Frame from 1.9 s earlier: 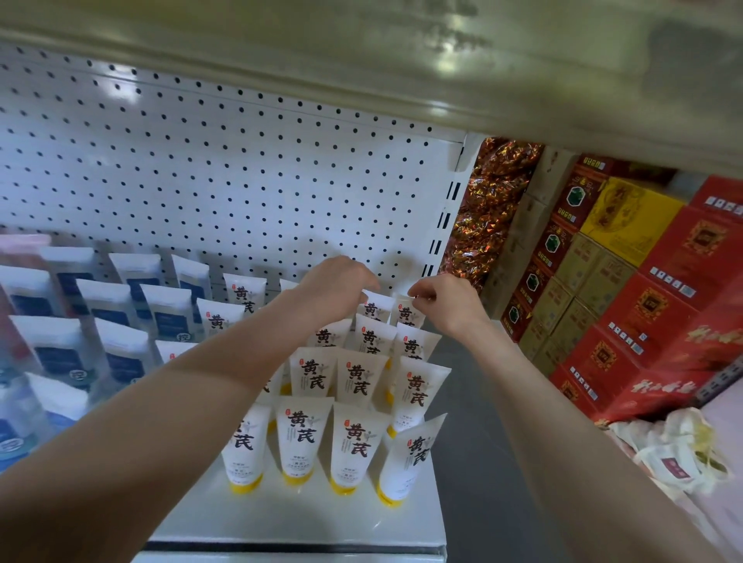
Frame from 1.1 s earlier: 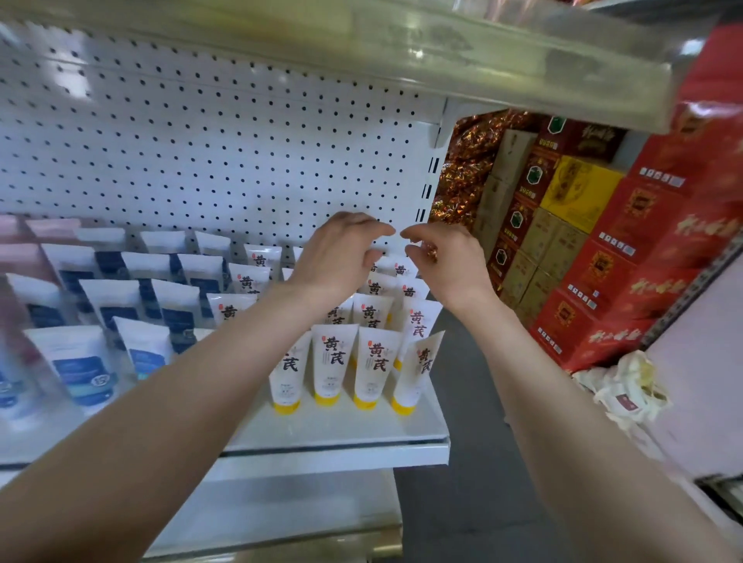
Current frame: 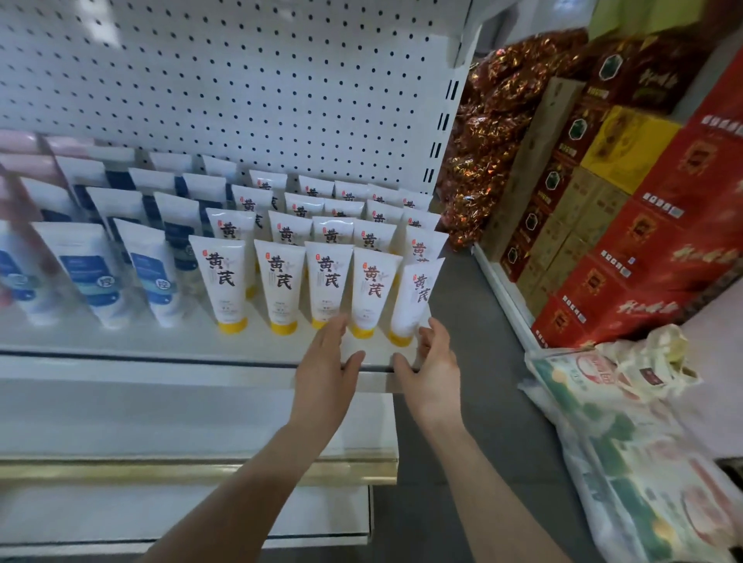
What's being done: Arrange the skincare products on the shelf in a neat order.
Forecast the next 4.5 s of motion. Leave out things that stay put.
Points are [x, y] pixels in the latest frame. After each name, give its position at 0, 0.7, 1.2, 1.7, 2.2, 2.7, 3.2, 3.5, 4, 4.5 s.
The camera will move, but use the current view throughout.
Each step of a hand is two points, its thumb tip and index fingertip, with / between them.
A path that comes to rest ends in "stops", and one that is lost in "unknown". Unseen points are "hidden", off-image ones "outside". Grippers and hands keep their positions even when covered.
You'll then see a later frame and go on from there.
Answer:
left hand: [360, 356]/[347, 316] [372, 330]/[356, 317] [376, 331]/[357, 316] [372, 351]/[353, 317] [282, 348]/[249, 309] [296, 323]/[272, 301] [291, 320]/[268, 303] [289, 321]/[268, 302] [258, 347]/[253, 324] [238, 322]/[202, 289]
right hand: [399, 356]/[430, 318] [397, 337]/[413, 324] [404, 334]/[420, 325] [405, 347]/[436, 318] [325, 340]/[339, 310] [314, 318]/[329, 311] [314, 321]/[330, 313] [314, 323]/[331, 315] [307, 343]/[327, 322] [272, 324]/[287, 312]

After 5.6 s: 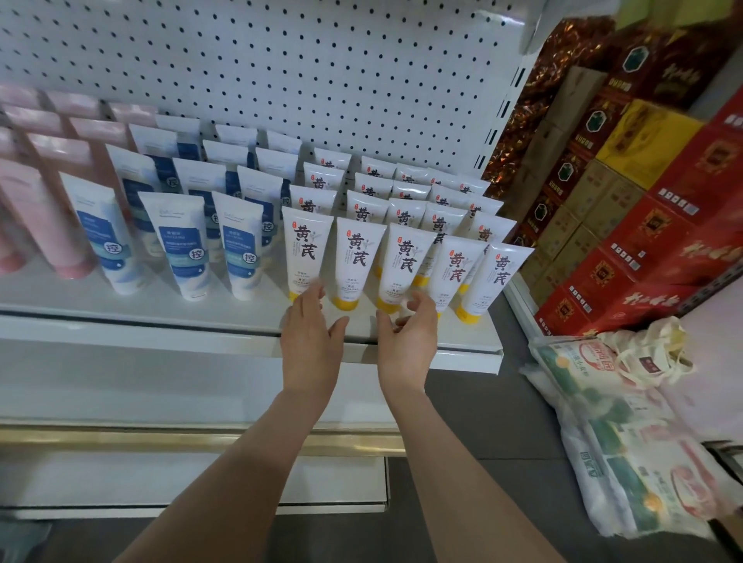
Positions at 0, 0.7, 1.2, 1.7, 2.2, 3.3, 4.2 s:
white tube with yellow cap: [440, 224] [440, 224] [440, 224] [440, 224] [440, 224] [458, 233] [454, 234]
left hand: [343, 322]/[321, 285] [358, 306]/[339, 286] [370, 321]/[354, 294] [463, 262]/[470, 238] [473, 171]/[482, 165] [463, 227]/[456, 216] [459, 223]/[462, 218]
right hand: [382, 311]/[408, 291] [387, 305]/[401, 296] [405, 323]/[415, 293] [496, 257]/[487, 237] [522, 193]/[509, 181] [486, 233]/[483, 228] [478, 209]/[474, 201]

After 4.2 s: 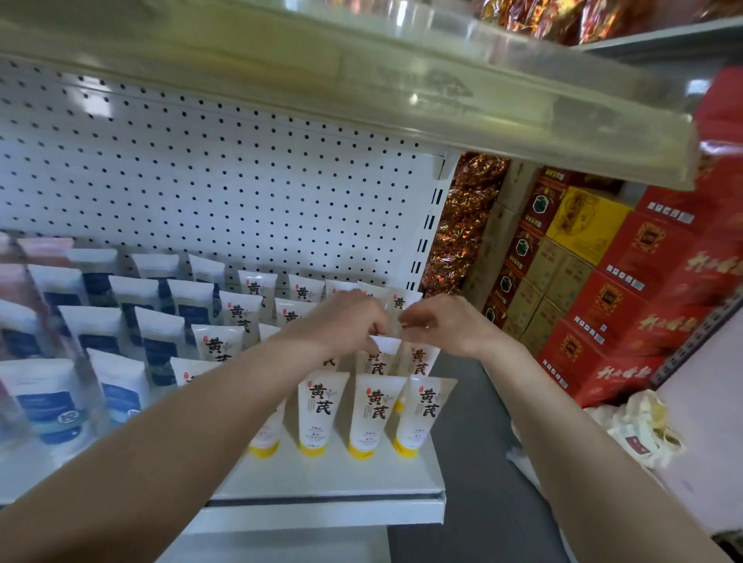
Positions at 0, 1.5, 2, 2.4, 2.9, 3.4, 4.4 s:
left hand: [379, 350]/[383, 345] [286, 343]/[274, 336] [250, 316]/[256, 303] [226, 351]/[217, 344] [236, 334]/[228, 332] [245, 304]/[252, 298] [239, 314]/[232, 308]
right hand: [398, 334]/[398, 322] [322, 345]/[324, 343] [281, 318]/[284, 306] [265, 339]/[263, 332] [262, 314]/[263, 315] [286, 302]/[285, 293] [281, 311]/[282, 311]

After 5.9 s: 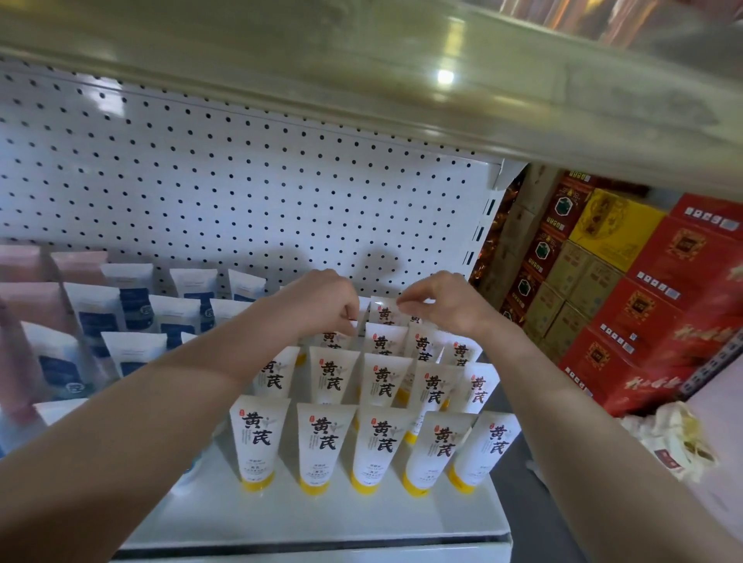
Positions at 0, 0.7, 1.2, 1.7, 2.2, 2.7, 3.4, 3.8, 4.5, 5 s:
white tube with yellow cap: hidden [454, 320] [454, 320] [454, 320] [454, 320] [452, 321] [469, 321] [470, 319] [481, 318] hidden
left hand: [352, 327]/[349, 323] [429, 339]/[425, 336] [432, 344]/[417, 339] [435, 345]/[418, 340] [448, 326]/[436, 333] [415, 306]/[406, 306] [426, 314]/[416, 309] [425, 314]/[412, 314] [425, 314]/[423, 306] [384, 298]/[379, 299]
right hand: [400, 306]/[396, 302] [465, 348]/[467, 352] [475, 347]/[470, 345] [465, 339]/[458, 329] [463, 307]/[471, 319] [454, 313]/[445, 305] [467, 316]/[459, 315] [464, 318]/[453, 313] [464, 319]/[453, 307] [422, 300]/[414, 291]

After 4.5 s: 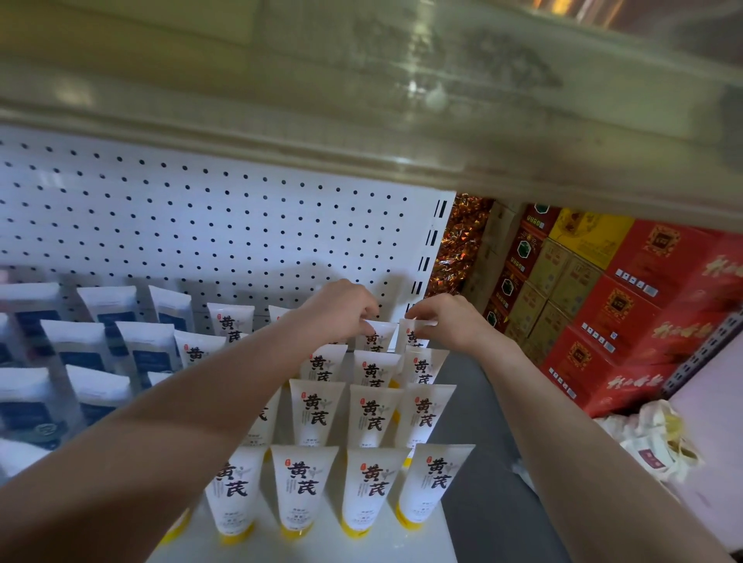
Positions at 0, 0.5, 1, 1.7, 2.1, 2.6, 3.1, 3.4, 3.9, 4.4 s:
white tube with yellow cap: [414, 335] hidden hidden hidden [268, 351] stops
white tube with yellow cap: hidden [332, 329] [330, 329] [321, 329] [275, 324] stops
white tube with yellow cap: hidden [292, 333] [290, 327] [277, 326] [274, 325] [270, 324] [270, 325] [270, 326] [266, 323] hidden
left hand: [372, 328]/[371, 318] [325, 312]/[320, 313] [288, 317]/[290, 321] [275, 312]/[269, 320] [260, 294]/[267, 287] [232, 315]/[228, 319] [213, 308]/[208, 315] [219, 317]/[212, 319] [212, 317]/[203, 321] [296, 301]/[311, 286]
right hand: [416, 331]/[406, 318] [366, 312]/[360, 303] [332, 320]/[330, 324] [324, 324]/[322, 327] [329, 290]/[320, 293] [279, 319]/[278, 318] [276, 319]/[274, 318] [276, 320]/[274, 319] [280, 312]/[275, 306] [368, 305]/[360, 296]

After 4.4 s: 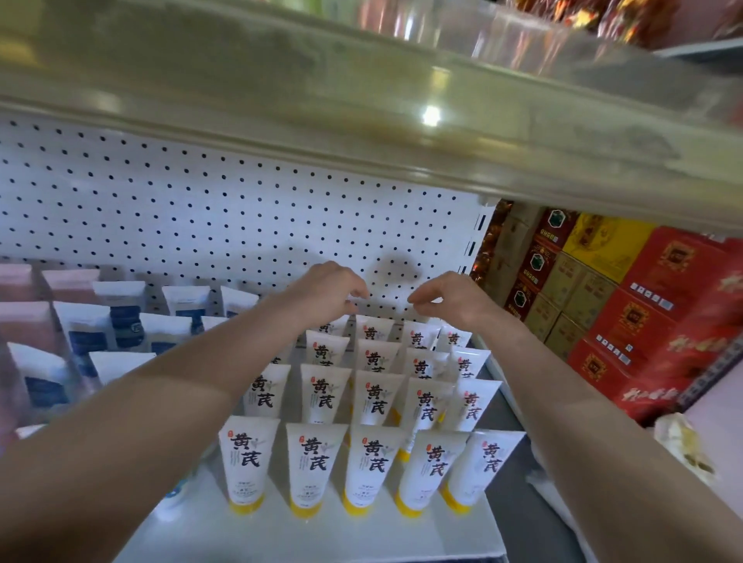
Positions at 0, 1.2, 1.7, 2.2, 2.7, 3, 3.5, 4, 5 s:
white tube with blue label: [153, 458] [153, 458] [153, 458] [153, 458] [153, 458] [153, 458] [153, 458] [153, 458] [99, 494]
white tube with blue label: hidden hidden hidden hidden [70, 446] [70, 446] [70, 446] [70, 446] [80, 478]
left hand: [356, 303]/[367, 290] [377, 321]/[367, 319] [378, 321]/[371, 321] [388, 315]/[396, 303] [357, 350]/[371, 337] [371, 355]/[380, 342] [379, 355]/[386, 344] [305, 333]/[317, 319] [63, 449]/[92, 414]
right hand: [419, 309]/[410, 300] [425, 329]/[417, 325] [428, 319]/[418, 311] [427, 325]/[415, 320] [424, 357]/[416, 345] [424, 362]/[428, 356] [422, 357]/[418, 343] [330, 313]/[320, 307] [144, 445]/[158, 422]

